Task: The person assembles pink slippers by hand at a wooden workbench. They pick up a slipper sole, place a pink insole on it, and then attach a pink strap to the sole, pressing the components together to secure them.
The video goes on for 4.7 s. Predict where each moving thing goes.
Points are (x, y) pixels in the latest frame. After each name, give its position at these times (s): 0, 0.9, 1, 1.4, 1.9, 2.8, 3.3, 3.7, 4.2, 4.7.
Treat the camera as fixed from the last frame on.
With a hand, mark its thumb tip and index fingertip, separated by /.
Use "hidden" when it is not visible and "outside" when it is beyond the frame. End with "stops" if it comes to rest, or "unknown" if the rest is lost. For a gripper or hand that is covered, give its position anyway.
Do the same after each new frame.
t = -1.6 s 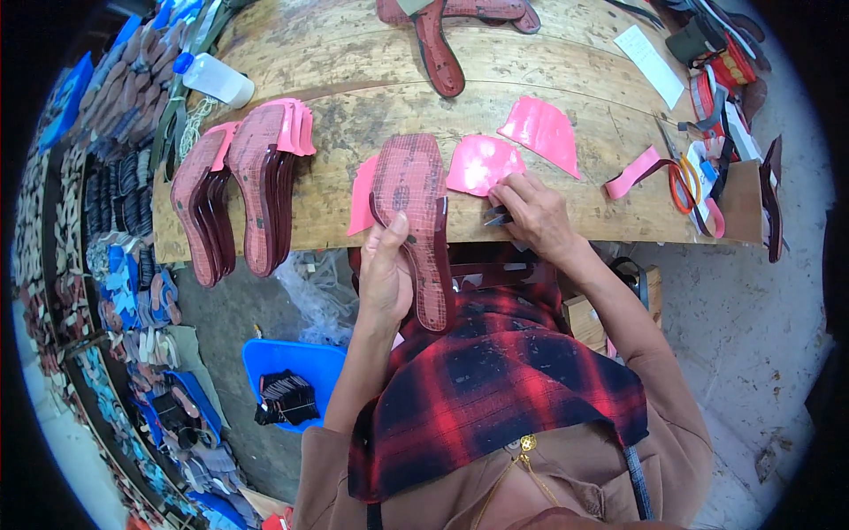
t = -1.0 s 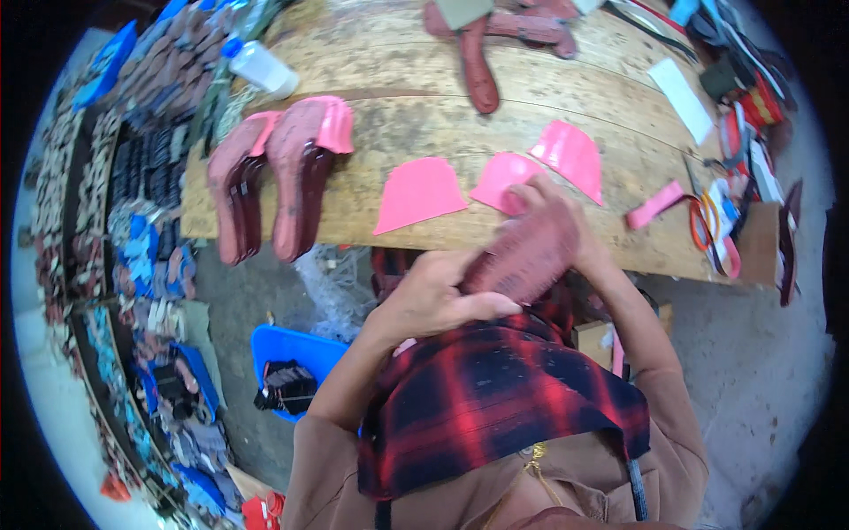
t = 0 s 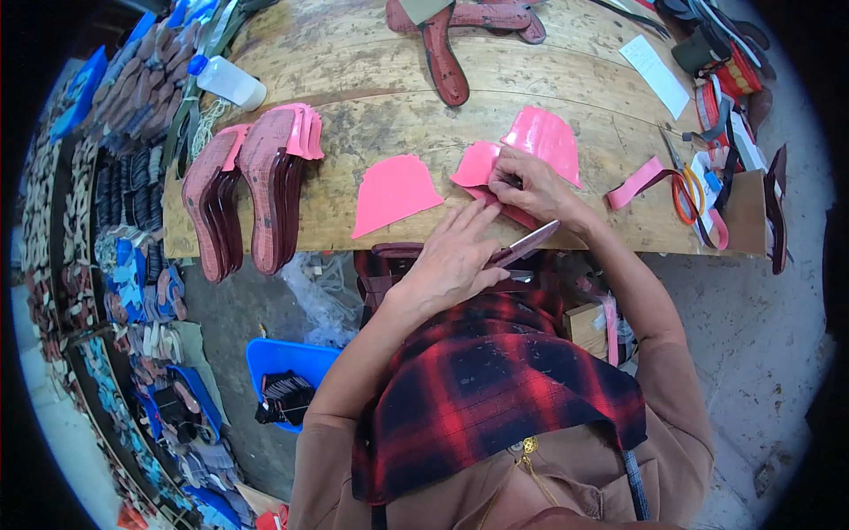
dark red slipper sole: (484, 257) (459, 222) (459, 221) (496, 249) (489, 246) (321, 178) (259, 165) (254, 175) stops
pink toe cover piece: (483, 170) (507, 232) (508, 234) (478, 205) (469, 206) (366, 138) (288, 133) stops
dark red sole with white toe pad: (439, 46) (439, 46) (439, 46) (439, 46) (439, 46) (439, 46) (439, 46) (424, 39) (462, 33) (529, 217)
pink and maroon strip: (638, 182) (638, 182) (638, 182) (638, 182) (638, 182) (638, 182) (671, 213) (721, 274) (697, 242) (632, 227)
small black thread snips: (511, 182) (571, 231) (566, 231) (559, 225) (559, 232) (674, 160) (717, 226) (748, 283) (685, 240) (598, 194)
left hand: (503, 275)/(493, 249) (475, 242)/(476, 228) (472, 240)/(473, 225) (485, 276)/(490, 257) (486, 265)/(492, 251) (344, 241)/(300, 211) (276, 179)/(226, 165) (438, 43)/(417, 50) (464, 49)/(447, 18) (540, 202)/(537, 194)
right hand: (499, 187)/(505, 184) (556, 216)/(547, 212) (548, 217)/(538, 216) (543, 201)/(526, 208) (549, 199)/(522, 209) (666, 159)/(673, 169) (731, 205)/(729, 192) (753, 263)/(754, 241) (680, 220)/(672, 212) (582, 171)/(575, 171)

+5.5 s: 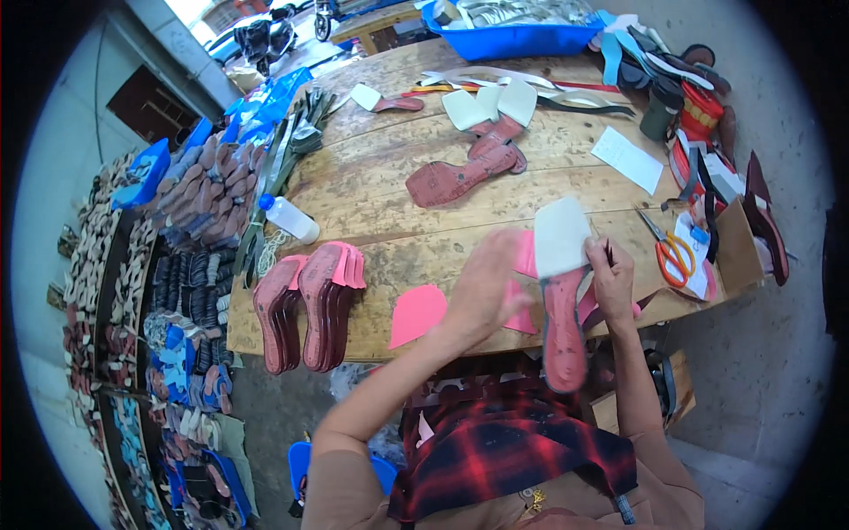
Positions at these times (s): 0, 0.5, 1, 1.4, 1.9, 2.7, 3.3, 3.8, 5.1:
dark red sole with white toe pad: (562, 291) (546, 319) (568, 328) (559, 361) (558, 330) (559, 369) (546, 356) (532, 369) (547, 327)
pink and maroon strip: (597, 311) (636, 283) (649, 309) (595, 319) (566, 295) (613, 292) (604, 286) (606, 280) (608, 292)
small black thread snips: (609, 253) (688, 229) (661, 258) (632, 285) (584, 324) (636, 306) (637, 293) (629, 274) hidden
left hand: (528, 297)/(524, 242) (541, 357)/(529, 336) (529, 395)/(530, 337) (513, 402)/(537, 343) (557, 365)/(563, 331) (551, 357)/(554, 368) (524, 374)/(532, 347) (547, 421)/(567, 342) (543, 238)/(540, 223)
right hand: (581, 251)/(580, 259) (679, 237)/(678, 235) (589, 312)/(584, 310) (621, 337)/(599, 326) (606, 284)/(563, 278) (628, 297)/(612, 310) (624, 285)/(603, 292) (618, 252)/(599, 260) (577, 332)/(571, 312)

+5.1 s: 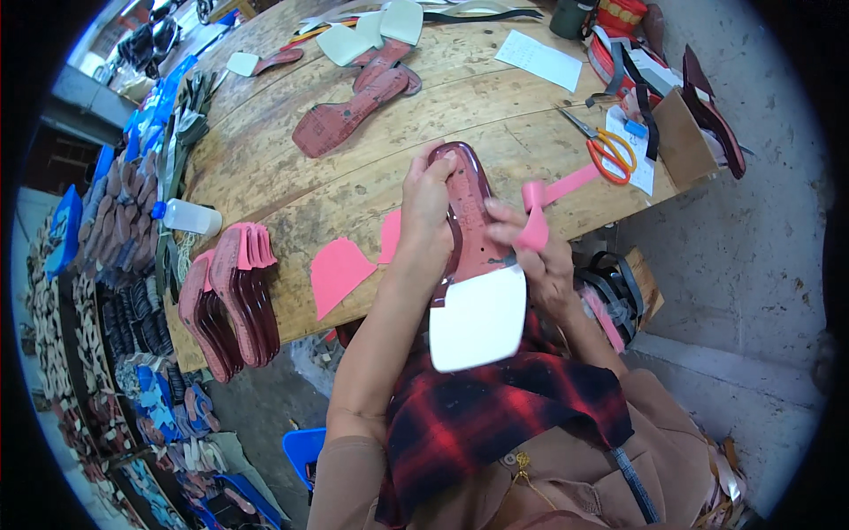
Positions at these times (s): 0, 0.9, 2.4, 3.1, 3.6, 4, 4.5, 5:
dark red sole with white toe pad: (472, 258) (555, 243) (476, 273) (480, 273) (460, 296) (405, 219) (383, 205) (387, 239)
pink and maroon strip: (536, 205) (594, 153) (494, 185) (491, 239) stops
small black thread snips: hidden hidden hidden hidden hidden (437, 217) (447, 267) (449, 263)
left hand: (448, 156)/(443, 140) (541, 284)/(551, 211) (459, 304)/(482, 229) (479, 286)/(459, 235) (441, 280)/(447, 277) (370, 195)/(374, 203) (361, 203)/(368, 190) (362, 210)/(392, 203)
right hand: (511, 257)/(499, 234) (578, 171)/(569, 171) (514, 230)/(491, 227) (528, 274)/(513, 211) (509, 216)/(489, 216) (413, 212)/(416, 235) (434, 264)/(437, 255) (415, 254)/(423, 276)

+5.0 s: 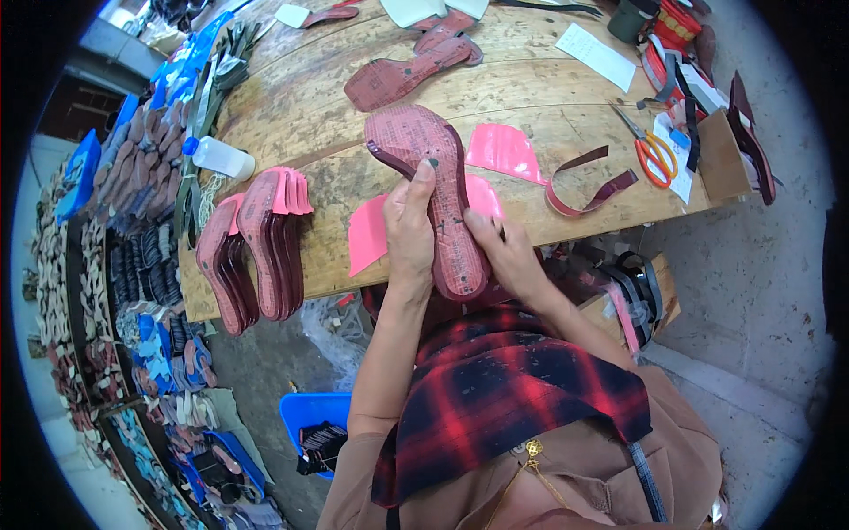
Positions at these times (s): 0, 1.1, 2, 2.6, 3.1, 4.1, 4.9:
dark red sole with white toe pad: (442, 199) (395, 271) (467, 265) (426, 251) (466, 262) (464, 269) (225, 239)
pink and maroon strip: (570, 209) (570, 209) (570, 209) (570, 209) (570, 209) (570, 209) (583, 194)
pink toe cover piece: (480, 199) (454, 203) (488, 154) (466, 244) (434, 229) (450, 224) (234, 194)
small black thread snips: (500, 232) (474, 228) (510, 231) (547, 236) (517, 233) (519, 231) (630, 156)
left hand: (422, 165)/(451, 163) (374, 272)/(387, 253) (481, 277)/(470, 240) (448, 264)/(439, 243) (460, 277)/(464, 262) (465, 269)/(450, 242) (259, 262)/(219, 260)
right hand: (469, 218)/(471, 242) (475, 230)/(471, 211) (506, 142)/(503, 139) (510, 217)/(512, 206) (497, 211)/(484, 225) (497, 220)/(491, 238) (616, 149)/(617, 149)

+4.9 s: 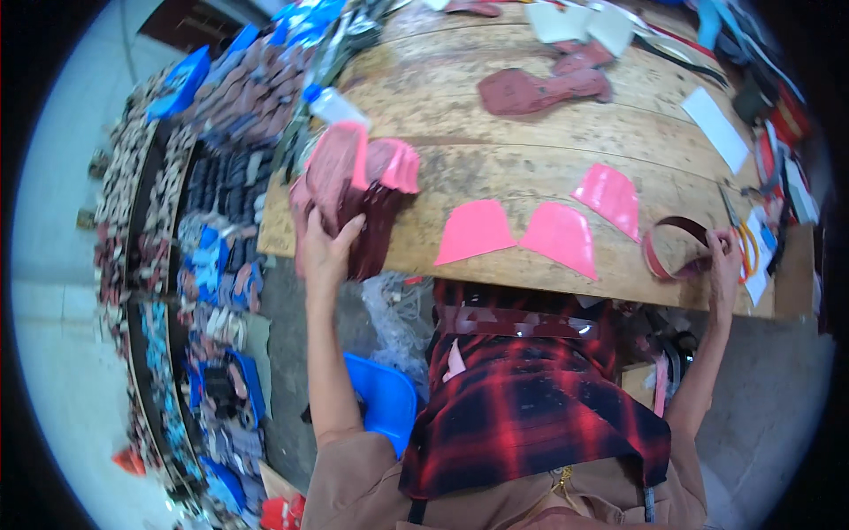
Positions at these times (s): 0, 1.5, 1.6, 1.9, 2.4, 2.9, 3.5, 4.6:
dark red sole with white toe pad: (330, 185) (361, 194) stops
pink and maroon strip: (670, 265) (634, 254) (632, 256) (629, 258) (671, 234) (707, 283) (669, 256) (665, 258)
pink toe cover piece: (353, 148) (397, 166) stops
dark red sole with white toe pad: (543, 90) (557, 250) (559, 253) (562, 259) (628, 242) (603, 278) (603, 311) (582, 321)
small black thread snips: (723, 245) (634, 241) (633, 243) (631, 247) hidden hidden (672, 290) (686, 279)
left hand: (357, 219)/(317, 203) (568, 215)/(540, 202) (569, 218)/(541, 205) (570, 226)/(544, 213) (605, 227)/(601, 186) (603, 310)/(593, 277) (589, 358)/(585, 295) (587, 354)/(608, 304)
right hand: (713, 233)/(714, 233) (619, 220)/(616, 220) (618, 222)/(615, 222) (614, 226)/(612, 229) (664, 209)/(659, 227) (725, 249)/(724, 241) (649, 282)/(639, 271) (668, 258)/(659, 264)

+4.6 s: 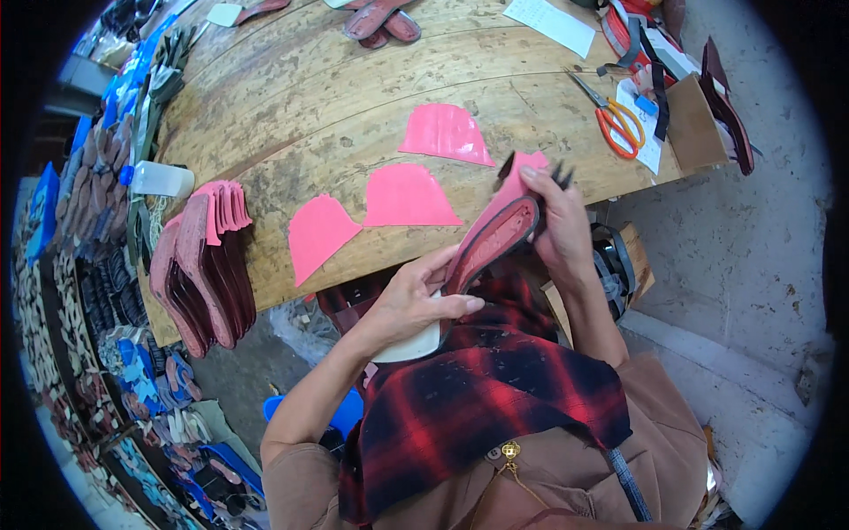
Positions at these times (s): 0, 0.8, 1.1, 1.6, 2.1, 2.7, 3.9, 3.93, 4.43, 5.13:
pink and maroon strip: (520, 172) (529, 167) (513, 143) (594, 216) (584, 249) (591, 237) (590, 148) (589, 146) (517, 216) (482, 212)
dark red sole with white toe pad: (467, 272) (473, 282) (444, 225) (477, 284) (501, 317) (520, 308) (506, 221) (503, 220) (497, 314) (346, 259)
small black thread snips: (558, 182) (580, 191) (551, 173) (641, 245) (666, 300) (667, 273) hidden hidden (504, 197) hidden
left hand: (481, 309)/(483, 245) (438, 286)/(447, 282) (491, 282)/(450, 168) (460, 333)/(448, 244) (484, 319)/(485, 292) (500, 310)/(494, 289) (508, 265)/(480, 199) (501, 254)/(475, 191) (478, 344)/(495, 284) (322, 318)/(417, 282)
right hand: (527, 169)/(520, 179) (575, 182)/(554, 209) (529, 151)/(501, 137) (636, 247)/(592, 261) (651, 320)/(611, 348) (664, 287)/(626, 317) (637, 169)/(609, 175) (631, 164)/(602, 167) (519, 176)/(505, 183) (509, 220)/(492, 234)

